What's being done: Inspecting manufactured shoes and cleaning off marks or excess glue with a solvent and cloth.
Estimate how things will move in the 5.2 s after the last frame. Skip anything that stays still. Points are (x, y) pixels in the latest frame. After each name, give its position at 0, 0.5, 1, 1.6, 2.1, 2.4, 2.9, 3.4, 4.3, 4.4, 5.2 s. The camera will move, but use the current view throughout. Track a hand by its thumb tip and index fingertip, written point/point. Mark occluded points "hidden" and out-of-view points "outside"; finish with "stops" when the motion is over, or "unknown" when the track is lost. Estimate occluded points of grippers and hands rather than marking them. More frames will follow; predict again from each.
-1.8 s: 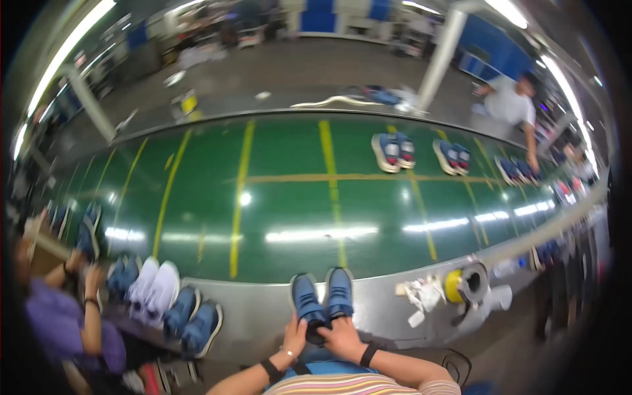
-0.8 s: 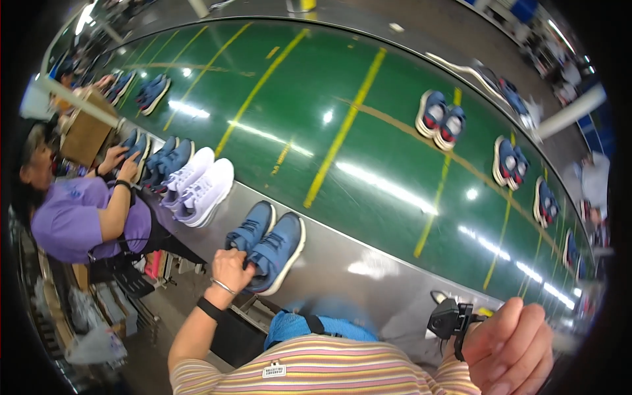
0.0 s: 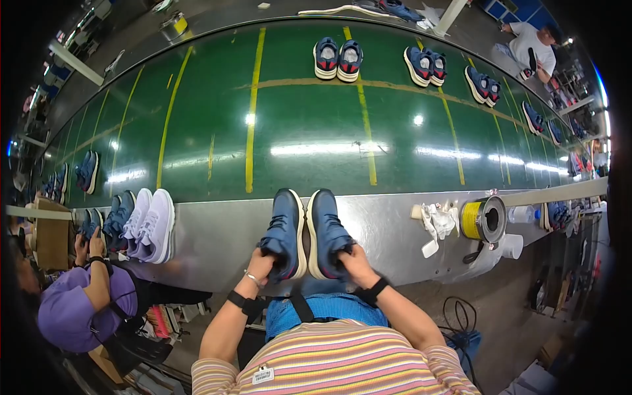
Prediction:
blue sneaker, left foot: (284, 235) (297, 238) (300, 238) (305, 232) (295, 237) (291, 232) (291, 216) (296, 208) (301, 205) (306, 168) (308, 53)
blue sneaker, right foot: (327, 235) (342, 236) (347, 239) (343, 234) (349, 236) (345, 232) (352, 213) (344, 205) (332, 187) (333, 150) (331, 54)
lavender sneaker, left foot: (137, 221) (137, 221) (137, 221) (137, 221) (137, 221) (137, 221) (137, 221) (137, 221) (137, 221) (137, 221) (182, 213)
lavender sneaker, right foot: (156, 226) (156, 226) (156, 226) (156, 226) (156, 226) (156, 226) (156, 226) (156, 226) (156, 226) (156, 226) (221, 213)
left hand: (278, 255)/(276, 241) (289, 254)/(294, 246) (288, 248)/(294, 241) (291, 238)/(286, 221) (270, 228)/(284, 237) (267, 223)/(280, 230) (262, 209)/(279, 212) (270, 206)/(290, 201) (284, 237)/(281, 226) (255, 238)/(249, 226) (233, 267)/(220, 257)
right hand: (334, 254)/(334, 240) (351, 256)/(344, 247) (356, 253)/(351, 241) (352, 240)/(357, 222) (369, 223)/(355, 227) (367, 217)/(352, 224) (375, 200)/(358, 206) (368, 198)/(347, 194) (318, 235)/(320, 218) (318, 190)/(322, 173) (278, 222)/(280, 188)

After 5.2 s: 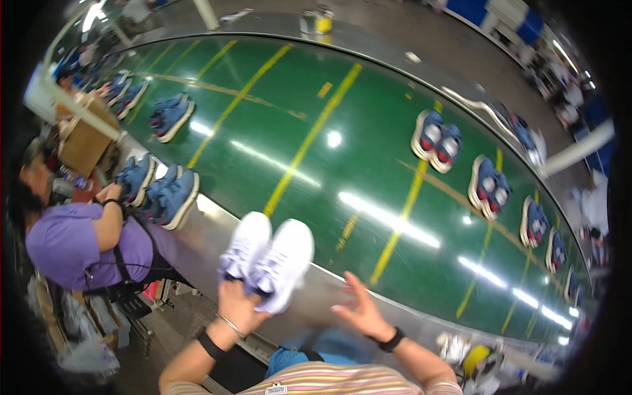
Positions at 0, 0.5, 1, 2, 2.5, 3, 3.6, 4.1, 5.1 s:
lavender sneaker, left foot: (245, 247) (343, 304) (338, 298) (349, 312) (337, 312) stops
lavender sneaker, right foot: (282, 264) (368, 314) (384, 320) (391, 330) (377, 324) (385, 324) (376, 340) stops
small white cleaning cloth: (449, 347) (449, 347) (449, 347) (449, 347) (449, 347) (452, 342) (414, 338) (412, 336) (411, 334)
left hand: (268, 316)/(259, 300) (320, 331)/(312, 320) (321, 302)/(327, 295) (323, 313)/(330, 304) (292, 320)/(302, 292) (366, 345)/(374, 318) (361, 357)/(384, 347) (365, 356)/(384, 347) (368, 353)/(383, 345)
right hand: (336, 306)/(351, 273) (359, 335)/(388, 313) (382, 338)/(383, 325) (398, 339)/(392, 328) (373, 348)/(380, 334) (445, 337)/(449, 334) (409, 336)/(407, 331) (405, 335)/(404, 332) (403, 336)/(404, 332)

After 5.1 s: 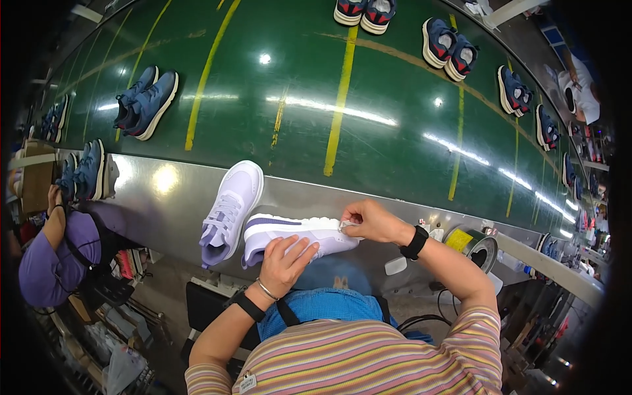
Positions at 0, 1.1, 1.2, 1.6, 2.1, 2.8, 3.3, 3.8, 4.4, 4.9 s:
lavender sneaker, left foot: (232, 212) (232, 212) (232, 212) (232, 212) (232, 212) (232, 212) (232, 212) (232, 212) (242, 202) (259, 207)
small white cleaning cloth: (347, 225) (335, 218) (349, 217) (381, 231) (333, 198) (328, 221) (330, 212) (396, 244) (407, 239) (407, 239)
left hand: (303, 259)/(316, 246) (300, 259)/(315, 242) (299, 259)/(314, 242) (298, 253)/(305, 223) (291, 238)/(289, 206) (286, 239)/(287, 208) (287, 238)/(287, 207) (282, 255)/(278, 221) (226, 227)/(233, 211) (241, 227)/(247, 214)
right hand: (343, 231)/(346, 225) (337, 226)/(339, 219) (347, 225)/(349, 219) (380, 216)/(380, 212) (335, 200)/(333, 195) (332, 220)/(329, 215) (332, 220)/(328, 212) (405, 237)/(405, 228) (301, 254)/(311, 240) (306, 258)/(316, 240)

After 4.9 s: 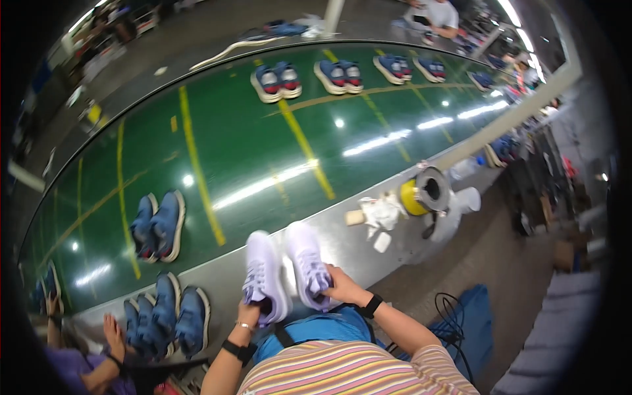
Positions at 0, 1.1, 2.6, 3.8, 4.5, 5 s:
lavender sneaker, left foot: (265, 276) (257, 293) (259, 297) (244, 288) (279, 291) (282, 302)
small white cleaning cloth: (373, 215) (292, 273) (244, 258) hidden (424, 221) (284, 270)
left hand: (261, 296)/(260, 286) (256, 299)/(228, 272) (258, 305)/(235, 275) (245, 291)/(225, 261) (277, 293)/(252, 269) (279, 308)/(257, 279)
right hand: (322, 283)/(319, 267) (291, 269)/(287, 258) (246, 255)/(242, 255) (423, 192)/(422, 193) (424, 215)/(420, 207) (280, 272)/(280, 268)

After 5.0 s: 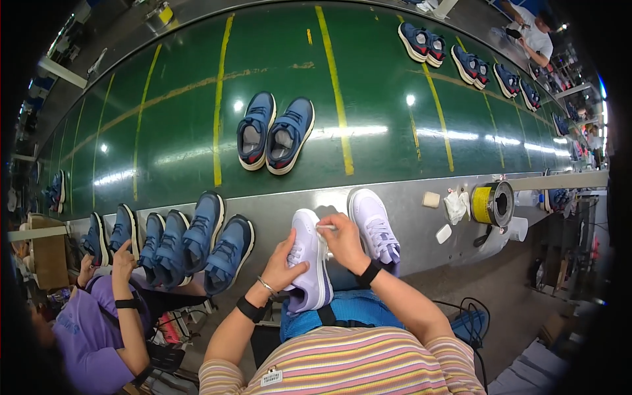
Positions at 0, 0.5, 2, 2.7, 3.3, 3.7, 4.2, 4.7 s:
lavender sneaker, left foot: (308, 260) (306, 260) (309, 258) (312, 246) (302, 267) (297, 285) (309, 239) (331, 231)
small white cleaning cloth: (324, 227) (324, 229) (321, 260) (447, 217) (346, 232) (396, 218) (436, 206) (429, 212)
left hand: (305, 266)/(292, 228) (307, 268)/(296, 230) (304, 263)/(290, 225) (289, 265)/(298, 245) (285, 288)/(294, 272) (289, 300)/(298, 285) (292, 263)/(287, 242) (335, 267)/(317, 239)
right hand: (321, 228)/(322, 224) (323, 229)/(322, 227) (325, 260)/(325, 258) (453, 203)/(453, 197) (347, 238)/(345, 233) (301, 266)/(299, 263) (433, 209)/(435, 199) (364, 282)/(355, 267)

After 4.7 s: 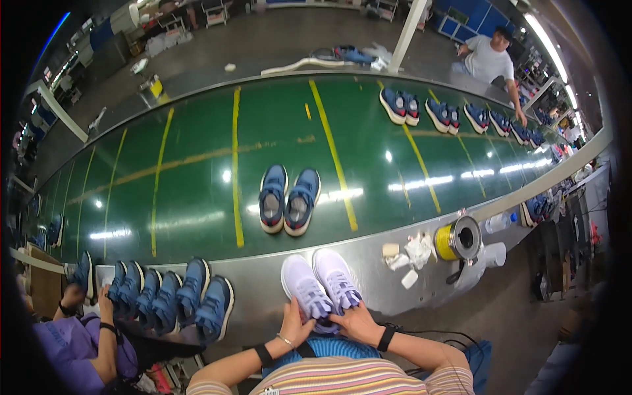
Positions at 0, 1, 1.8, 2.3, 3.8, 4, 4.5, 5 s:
lavender sneaker, left foot: (305, 288) (369, 144) (369, 144) (369, 144) (369, 144) (369, 144) hidden hidden
lavender sneaker, right foot: (338, 281) (397, 145) (397, 145) (397, 145) (397, 145) (397, 145) hidden hidden
small white cleaning cloth: (399, 261) (399, 261) (399, 261) (399, 261) (340, 329) (296, 319) (290, 306) hidden
blue sneaker, left foot: (273, 197) (273, 217) (281, 293) (287, 295) (266, 290) stops
blue sneaker, right foot: (302, 200) (304, 221) (323, 287) (329, 290) (322, 279) stops
left hand: (313, 320)/(295, 296) (289, 268)/(291, 258) (275, 313)/(278, 301) (280, 312)/(284, 299) (290, 318)/(283, 295) (289, 314)/(279, 292) stops
right hand: (342, 331)/(332, 318) (345, 238)/(351, 215) (334, 303)/(328, 295) (340, 307)/(334, 298) (347, 322)/(346, 317) (300, 322)/(298, 316) (293, 302)/(292, 301) (295, 306)/(293, 304)

